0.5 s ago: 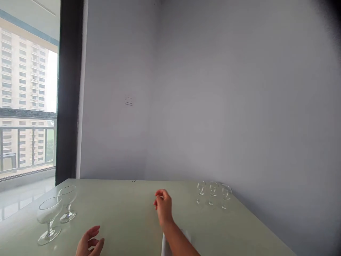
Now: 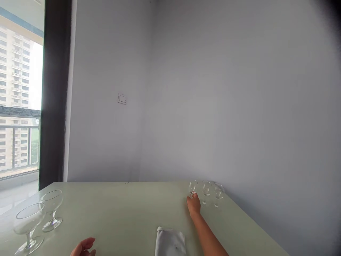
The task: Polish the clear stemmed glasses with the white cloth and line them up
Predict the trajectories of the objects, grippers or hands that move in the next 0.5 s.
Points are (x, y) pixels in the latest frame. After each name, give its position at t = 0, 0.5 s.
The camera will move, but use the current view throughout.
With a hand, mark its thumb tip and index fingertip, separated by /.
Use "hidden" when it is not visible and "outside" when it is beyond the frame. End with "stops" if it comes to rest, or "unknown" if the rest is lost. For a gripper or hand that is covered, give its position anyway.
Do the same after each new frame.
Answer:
clear stemmed glass: (192, 190) (147, 196)
right hand: (188, 193)/(190, 192) (144, 201)/(145, 203)

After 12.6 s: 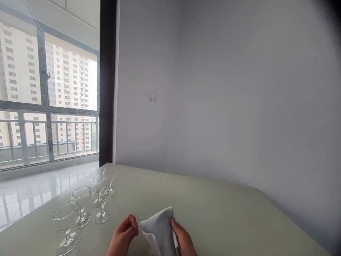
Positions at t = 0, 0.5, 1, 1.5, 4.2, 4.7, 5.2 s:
clear stemmed glass: (101, 204) (101, 204) (101, 204) (101, 204) (101, 204) (101, 204) (117, 199)
white cloth: (159, 233) (159, 230) (154, 232) (159, 234) (161, 245) (159, 238) (169, 231)
left hand: (140, 224)/(133, 229) (148, 246)/(156, 229) (143, 223)/(144, 230) (136, 228)/(140, 215) (140, 225)/(135, 230) (106, 209)/(94, 207) (124, 203)/(120, 202)

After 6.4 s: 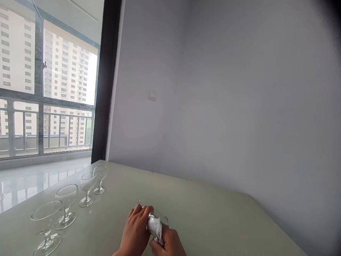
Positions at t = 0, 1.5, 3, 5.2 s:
clear stemmed glass: (155, 222) (167, 209) (175, 245) (167, 214)
white cloth: (156, 228) (174, 227) (180, 251) (163, 222)
left hand: (144, 223)/(154, 215) (155, 215)/(157, 207) (156, 254)/outside (159, 223)/(162, 244)
right hand: (153, 246)/(148, 237) (172, 210)/(168, 211) outside (170, 206)/(164, 230)

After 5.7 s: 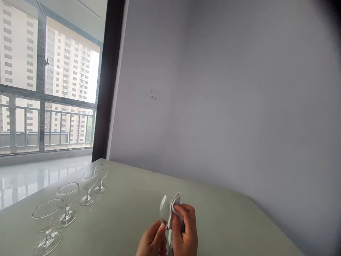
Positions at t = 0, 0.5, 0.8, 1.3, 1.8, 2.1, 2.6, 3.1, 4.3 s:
clear stemmed glass: (167, 212) (158, 204) (155, 205) (155, 208) (146, 203) (147, 202) (143, 203) (138, 195) (212, 197)
white cloth: (175, 217) (154, 246) (167, 235) (158, 249) (146, 231) (154, 244) (155, 250) (142, 255) hidden
left hand: (166, 223)/(167, 238) (153, 210)/(160, 215) (155, 210)/(158, 209) (158, 213)/(160, 213) (151, 204)/(153, 207) (150, 204)/(156, 207) (154, 210)/(156, 210) (148, 203)/(148, 203) unknown
right hand: (177, 215)/(175, 207) (151, 240)/(145, 241) (172, 208)/(170, 209) (154, 225)/(150, 231) (152, 236)/(144, 228) (156, 235)/(153, 231) (161, 217)/(154, 229) outside/(144, 252) (206, 203)/(208, 207)

